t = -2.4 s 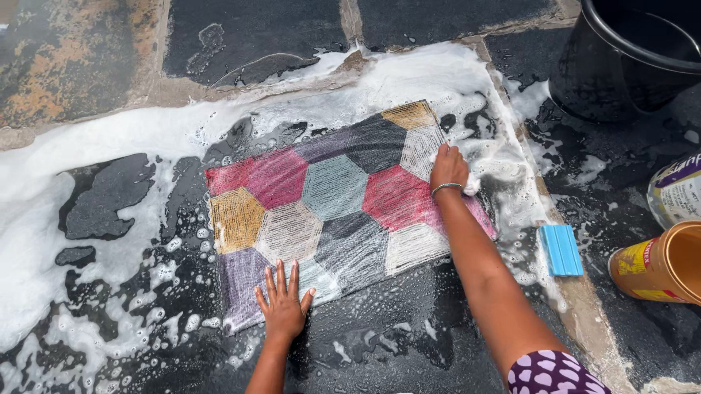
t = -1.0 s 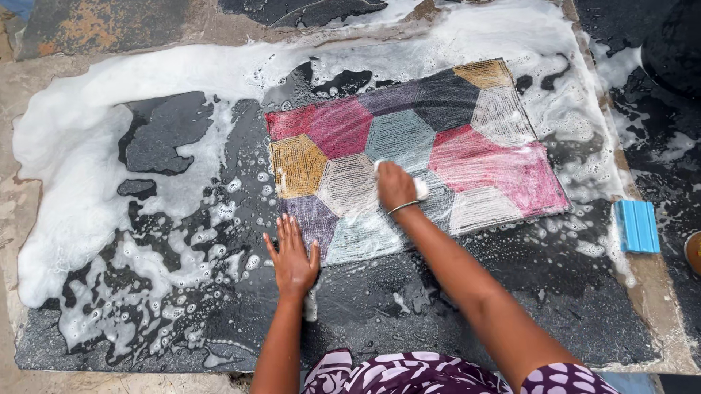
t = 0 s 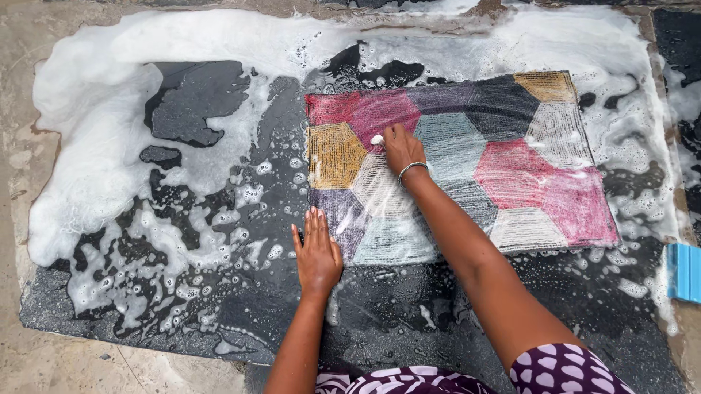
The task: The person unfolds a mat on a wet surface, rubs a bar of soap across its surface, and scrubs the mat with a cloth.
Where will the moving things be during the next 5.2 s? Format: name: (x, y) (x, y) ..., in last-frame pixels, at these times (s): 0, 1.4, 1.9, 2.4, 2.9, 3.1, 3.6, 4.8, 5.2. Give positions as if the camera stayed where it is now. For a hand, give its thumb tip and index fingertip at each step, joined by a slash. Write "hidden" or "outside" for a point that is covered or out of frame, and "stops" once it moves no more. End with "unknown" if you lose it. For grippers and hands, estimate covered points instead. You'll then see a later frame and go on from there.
small white scrubbing cloth: (394, 148) (486, 166) (454, 175) (343, 193) (392, 153) (343, 159) (383, 173) (336, 121) (521, 95)
right hand: (384, 140)/(387, 138) (479, 162)/(483, 159) (434, 174)/(439, 172) (339, 185)/(338, 183) (370, 143)/(376, 143) (347, 152)/(344, 151) (358, 172)/(367, 167) (317, 109)/(309, 100) (507, 92)/(515, 81)

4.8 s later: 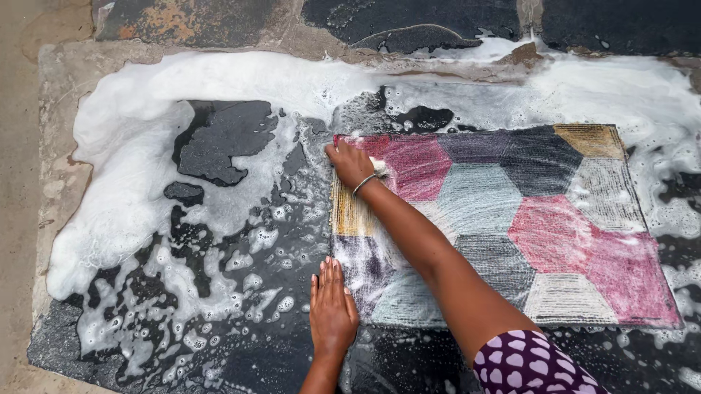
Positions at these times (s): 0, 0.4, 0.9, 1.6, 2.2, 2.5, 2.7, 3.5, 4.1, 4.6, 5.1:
multicolored hexagon-patterned mat: (484, 225) (484, 225) (484, 225) (484, 225) (484, 225) (480, 232) (476, 227) (460, 245) stops
small white scrubbing cloth: (361, 161) (556, 145) (466, 150) (529, 227) (525, 277) (662, 309) (656, 288) (529, 266) (571, 171) (551, 153) (487, 158)
left hand: (344, 285)/(333, 258) (344, 284)/(332, 256) (341, 286)/(329, 258) (337, 287)/(325, 258) (338, 290)/(322, 261) (343, 271)/(315, 256) (342, 241)/(319, 242) (331, 230)/(314, 208) (355, 196)/(338, 174) (347, 193)/(331, 171) (345, 194)/(330, 172)
right hand: (343, 148)/(336, 139) (541, 141)/(550, 131) (462, 152)/(462, 144) (518, 224)/(528, 222) (515, 270)/(521, 272) (654, 281)/(674, 282) (641, 277)/(674, 284) (505, 244)/(511, 243) (567, 174)/(577, 164) (547, 154)/(544, 139) (478, 158)/(476, 151)

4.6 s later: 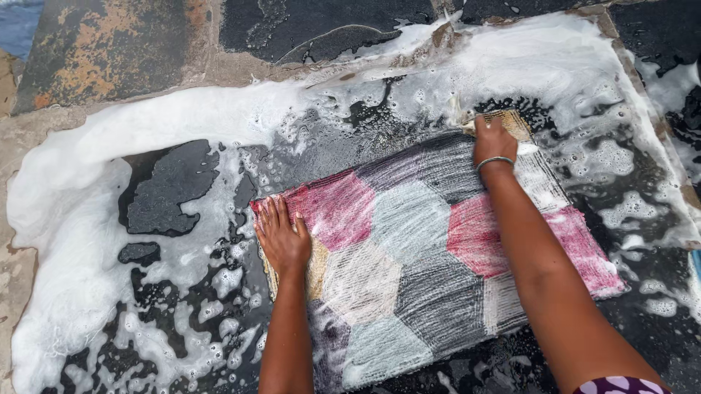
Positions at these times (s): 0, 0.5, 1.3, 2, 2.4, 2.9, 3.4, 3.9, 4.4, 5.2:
small white scrubbing cloth: (489, 131) (431, 149) (501, 121) (552, 194) (452, 226) (457, 301) (462, 317) (569, 242) (556, 224) (548, 200)
left hand: (299, 216)/(279, 198) (298, 218)/(279, 198) (296, 218)/(275, 199) (290, 218)/(270, 197) (287, 219)/(266, 200) (287, 217)/(266, 198) (347, 235)/(325, 210) (514, 294)/(498, 257) (563, 237)/(566, 200) (541, 202)/(558, 194)
right hand: (485, 133)/(478, 119) (423, 150)/(419, 144) (487, 128)/(483, 124) (528, 181)/(532, 176) (451, 220)/(450, 220) (435, 294)/(439, 296) (438, 305)/(448, 310) (605, 215)/(603, 225) (572, 278)/(590, 254) (586, 275)/(605, 258)

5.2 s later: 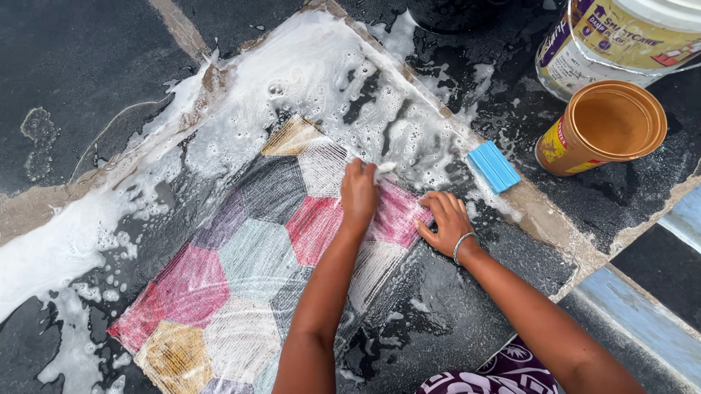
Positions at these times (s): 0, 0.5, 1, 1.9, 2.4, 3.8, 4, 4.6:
small white scrubbing cloth: (368, 175) (362, 162) (336, 153) (349, 181) (296, 139) (271, 130) (321, 183) (373, 209)
left hand: (364, 179)/(372, 166) (357, 165)/(366, 153) (335, 161)/(342, 148) (353, 188)/(362, 173) (307, 137)/(314, 125) (272, 132)/(277, 120) (328, 174)/(334, 163) (389, 211)/(399, 200)
right hand: (417, 221)/(422, 200) (416, 225)/(424, 211) (416, 224)/(421, 210) (418, 223)/(423, 209) (422, 226)/(412, 211) (417, 224)/(408, 212) (421, 225)/(411, 211) (431, 216)/(424, 193)

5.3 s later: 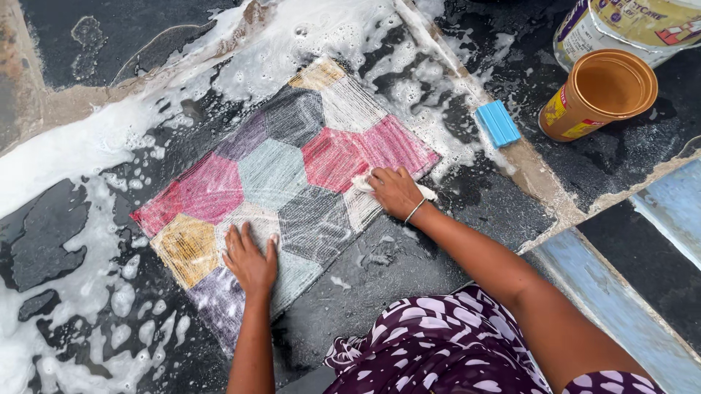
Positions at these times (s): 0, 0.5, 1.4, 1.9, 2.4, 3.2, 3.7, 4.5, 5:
multicolored hexagon-patterned mat: (287, 195) (287, 195) (287, 195) (287, 195) (287, 195) (287, 195) (287, 195) (291, 193) (261, 162)
small white scrubbing cloth: (392, 187) (286, 288) (397, 122) (313, 141) (222, 226) (298, 102) (276, 239) (419, 145) (382, 169)
left hand: (273, 236)/(244, 221) (231, 268)/(207, 253) (215, 253)/(187, 237) (207, 255)/(185, 238) (204, 256)/(189, 243) (206, 255)/(182, 237) (201, 258)/(180, 241) (187, 234)/(173, 233) (159, 167)/(152, 161)
right hand: (374, 192)/(369, 179) (271, 294)/(267, 291) (394, 123)/(392, 119) (316, 149)/(309, 144) (219, 226)/(208, 228) (298, 104)/(289, 99) (267, 239)/(257, 238) (409, 159)/(425, 139) (372, 178)/(382, 170)

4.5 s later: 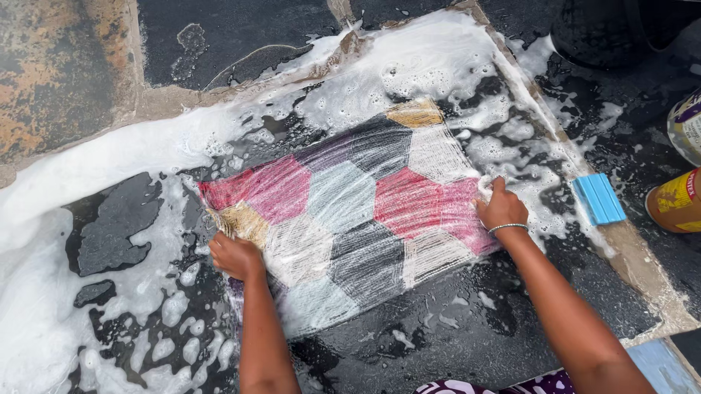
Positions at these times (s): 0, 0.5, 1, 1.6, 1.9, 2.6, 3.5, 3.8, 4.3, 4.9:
multicolored hexagon-patterned mat: (353, 219) (327, 182) (317, 192) stops
small white scrubbing cloth: (489, 192) (448, 210) (443, 211) (465, 226) (441, 242) (451, 173) (441, 241) (455, 149) (424, 216) (418, 236)
left hand: (237, 241)/(224, 239) (222, 171)/(217, 164) (367, 224)/(350, 198) (424, 307)/(430, 292) (426, 313)/(437, 297) (430, 310)/(441, 290) (427, 305)/(440, 287) (428, 305)/(440, 289) stops
right hand: (476, 204)/(496, 187) (435, 217)/(448, 211) (431, 216)/(444, 209) (462, 230)/(462, 218) (436, 247)/(430, 244) (440, 174)/(435, 173) (430, 248)/(427, 240) (447, 153)/(445, 146) (415, 219)/(410, 216) (407, 240)/(400, 240)

